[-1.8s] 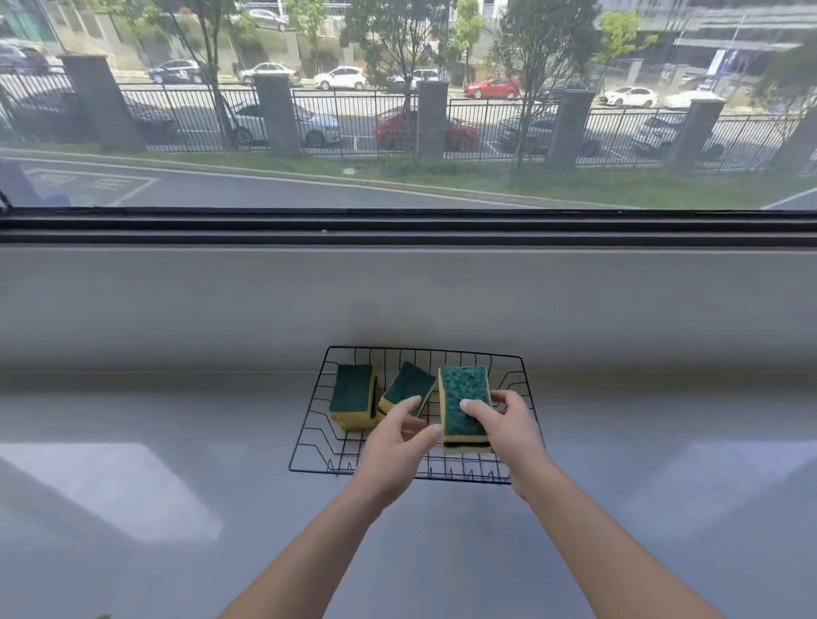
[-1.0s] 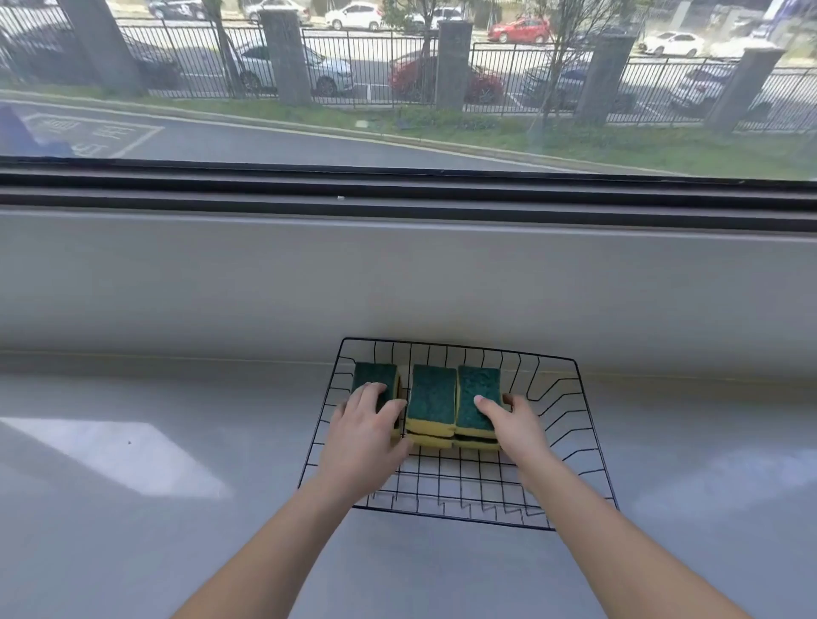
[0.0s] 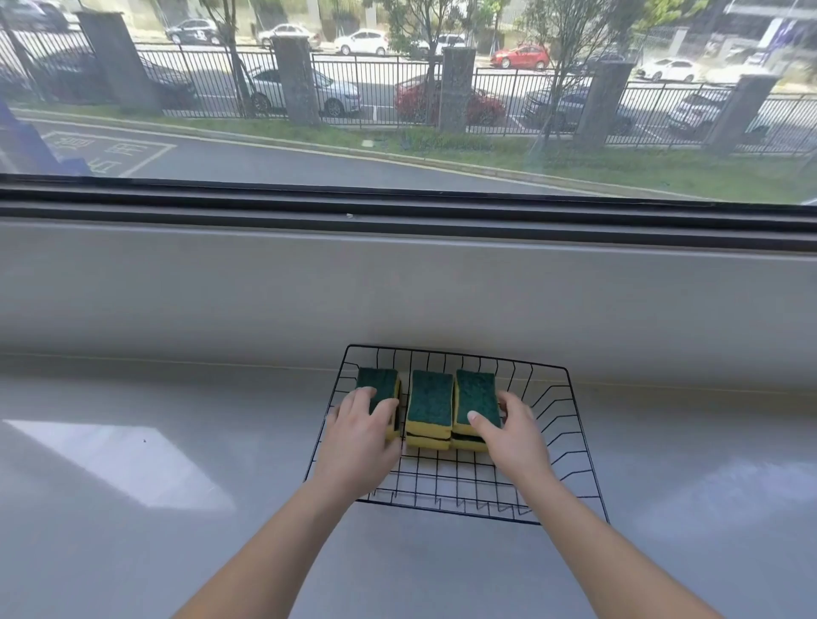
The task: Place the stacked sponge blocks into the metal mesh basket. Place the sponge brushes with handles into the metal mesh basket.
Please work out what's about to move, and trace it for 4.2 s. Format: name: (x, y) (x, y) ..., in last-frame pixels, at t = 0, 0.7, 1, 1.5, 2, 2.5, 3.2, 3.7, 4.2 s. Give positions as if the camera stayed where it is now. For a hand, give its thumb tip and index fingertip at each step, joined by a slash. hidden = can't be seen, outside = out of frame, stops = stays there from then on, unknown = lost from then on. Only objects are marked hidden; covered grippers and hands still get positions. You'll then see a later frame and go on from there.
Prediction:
brown sponge brush with orange handle: hidden outside outside outside outside outside outside (353, 488) (487, 465)
green sponge brush with green handle: hidden outside outside outside outside outside (260, 576) (446, 501) (569, 493)
left hand: (395, 433)/(393, 398) (345, 515)/(341, 460) (281, 588)/(273, 518) outside outside outside outside (273, 568)/(299, 522) (405, 456)/(423, 468)
right hand: (472, 410)/(499, 389) (433, 480)/(451, 429) (377, 529)/(395, 464) outside/(242, 570) outside outside outside (442, 596)/(447, 612) (538, 578)/(541, 594)

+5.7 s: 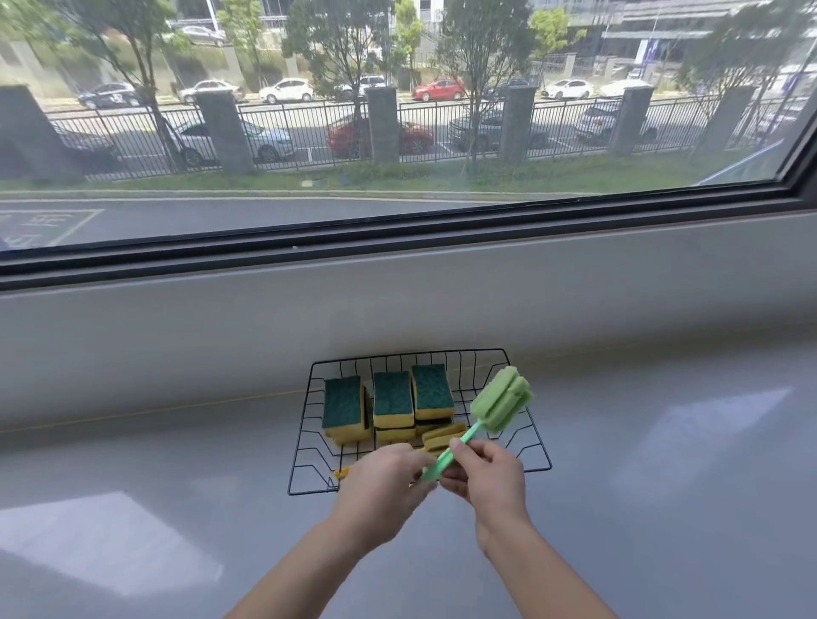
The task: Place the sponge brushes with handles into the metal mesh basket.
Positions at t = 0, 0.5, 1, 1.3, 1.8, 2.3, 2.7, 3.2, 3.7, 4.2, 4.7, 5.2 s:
green sponge brush with green handle: (502, 400) (458, 428) (453, 451) stops
teal sponge brush with light blue handle: outside outside outside outside outside outside outside outside outside outside outside (178, 572)
yellow sponge brush with blue handle: outside outside outside outside outside outside outside outside outside outside outside (261, 542)
left hand: (442, 477)/(439, 463) (368, 439)/(374, 438) (373, 455)/(382, 445) (374, 452)/(383, 436) (361, 453)/(365, 419) (288, 528)/(283, 479) outside outside outside outside outside outside
right hand: (454, 444)/(447, 453) (498, 449)/(499, 442) (475, 437)/(467, 425) (487, 442)/(471, 432) (471, 437)/(464, 426) (375, 484)/(373, 457) (232, 601)/(235, 562) outside outside outside outside outside

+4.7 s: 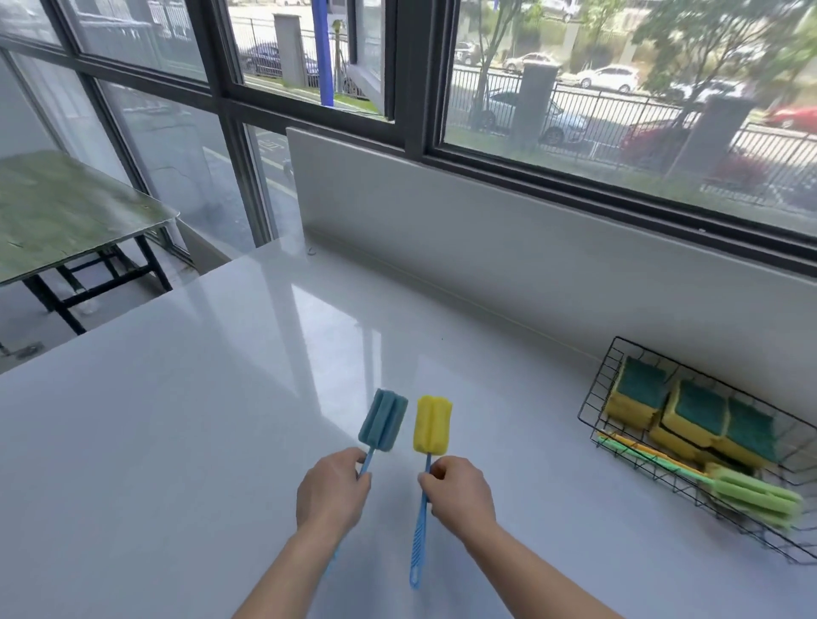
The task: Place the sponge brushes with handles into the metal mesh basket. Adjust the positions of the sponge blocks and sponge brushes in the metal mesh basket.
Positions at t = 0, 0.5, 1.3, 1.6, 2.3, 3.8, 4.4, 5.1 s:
teal sponge brush with light blue handle: (383, 420) (504, 409) (744, 439) (787, 455) (784, 463) (782, 465) (797, 457) (809, 437)
yellow sponge brush with blue handle: (433, 424) (584, 433) outside outside outside (770, 504) stops
left hand: (362, 464)/(367, 457) (479, 443)/(484, 437) (685, 419)/(691, 428) (726, 430)/(730, 440) (718, 445)/(720, 444) (672, 434)/(681, 425) (654, 409)/(657, 390) (645, 410)/(659, 360)
right hand: (425, 478)/(426, 490) (563, 479)/(561, 492) (813, 551)/(805, 564) outside (814, 534)/(804, 542) outside outside (776, 419)/(786, 421)

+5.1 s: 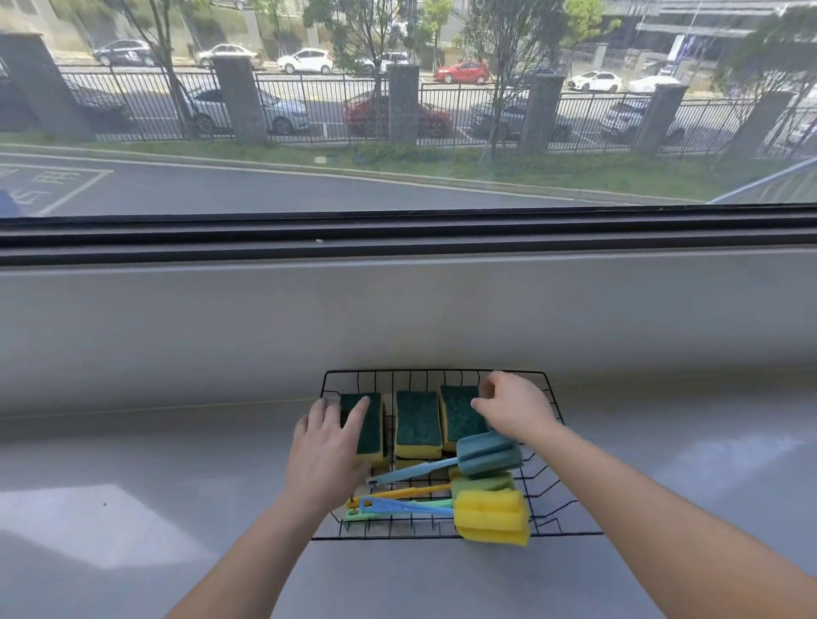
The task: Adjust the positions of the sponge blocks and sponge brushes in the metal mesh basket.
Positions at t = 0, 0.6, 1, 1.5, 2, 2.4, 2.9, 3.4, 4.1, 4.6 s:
green and yellow sponge stack: (462, 415) (461, 414) (456, 411) (453, 392) (451, 398) (447, 393) (449, 394) (447, 388) (447, 391) (445, 380)
green and yellow sponge stack: (417, 424) (417, 424) (413, 421) (401, 420) (397, 421) (398, 416) (396, 412) stops
left hand: (371, 458)/(361, 393) (371, 465)/(359, 393) (373, 462)/(360, 395) (371, 456)/(360, 392) (372, 443)/(359, 388) (375, 444)/(357, 390) (340, 452)/(357, 398) (363, 449)/(358, 387) (364, 449)/(362, 392) (370, 447)/(363, 389)
right hand: (474, 397)/(483, 390) (456, 409)/(472, 403) (452, 408)/(470, 384) (413, 451)/(404, 410) (413, 467)/(405, 417) (416, 462)/(407, 413) (415, 443)/(404, 419) (403, 450)/(396, 405) (417, 439)/(399, 411) (397, 448)/(395, 402)

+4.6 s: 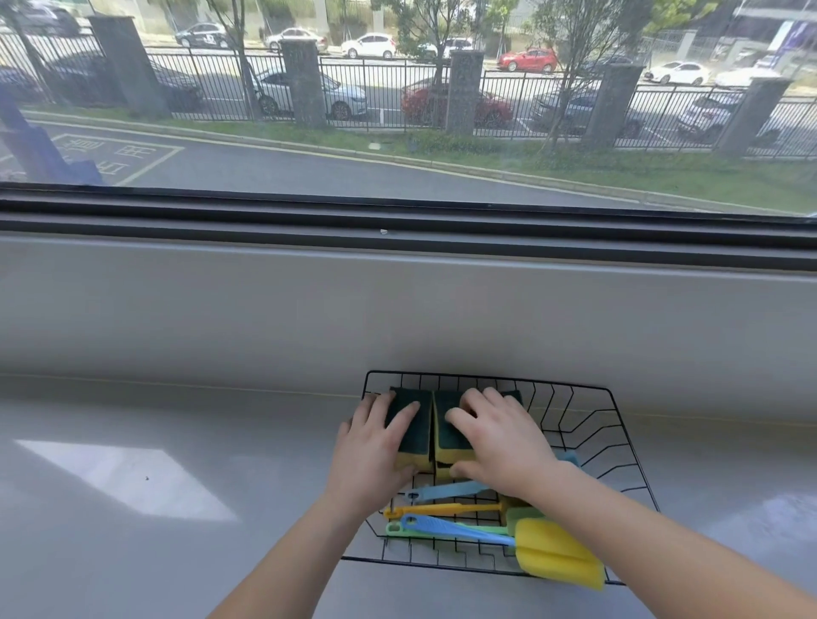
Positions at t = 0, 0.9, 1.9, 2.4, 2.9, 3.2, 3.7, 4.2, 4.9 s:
green and yellow sponge stack: (509, 401) (511, 403) (511, 409) (514, 401) (513, 411) (512, 402) (509, 413) (509, 410) (509, 426)
left hand: (416, 462)/(413, 397) (436, 460)/(443, 414) (438, 442)/(436, 443) (426, 477)/(428, 416) (425, 466)/(431, 404) (408, 459)/(416, 402) (420, 460)/(411, 404) (410, 459)/(410, 404) (450, 460)/(455, 404)
right hand: (446, 469)/(448, 416) (464, 474)/(454, 417) (464, 463)/(457, 423) (472, 462)/(471, 430) (467, 472)/(455, 432) (454, 473)/(458, 426) (456, 449)/(453, 434) (457, 481)/(458, 438) (509, 422)/(534, 423)

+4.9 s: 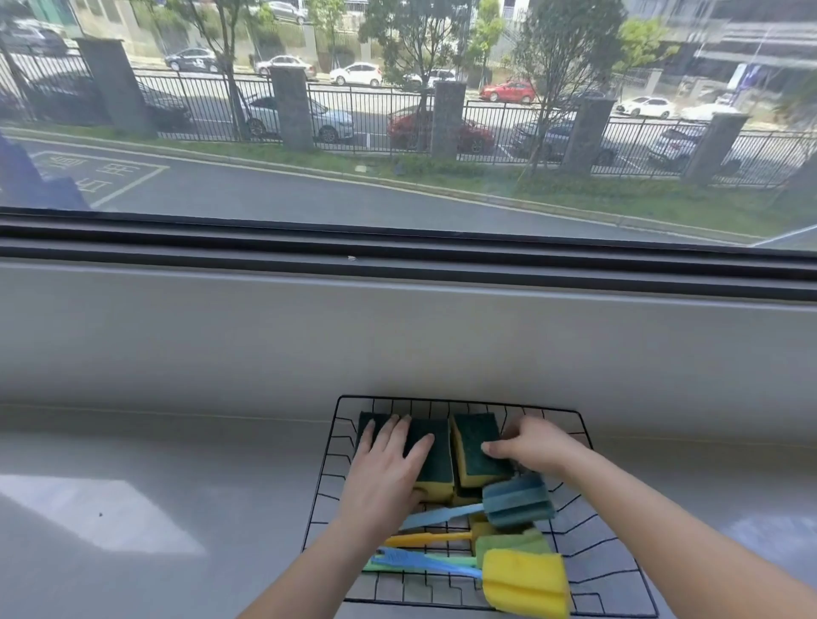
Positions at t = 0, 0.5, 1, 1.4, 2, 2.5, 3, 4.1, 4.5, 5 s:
left hand: (421, 487)/(426, 429) (418, 489)/(425, 431) (422, 495)/(427, 433) (468, 497)/(444, 421) (457, 497)/(442, 424) (461, 490)/(444, 420) (458, 497)/(442, 426) (414, 483)/(418, 431) (421, 476)/(420, 425) (417, 490)/(413, 425)
right hand: (479, 447)/(506, 447) (470, 455)/(495, 453) (471, 454)/(492, 458) (482, 456)/(499, 464) (479, 452)/(501, 465) (485, 435)/(500, 447) (478, 444)/(493, 443) (471, 450)/(491, 439) (471, 445)/(492, 446) (473, 434)/(497, 445)

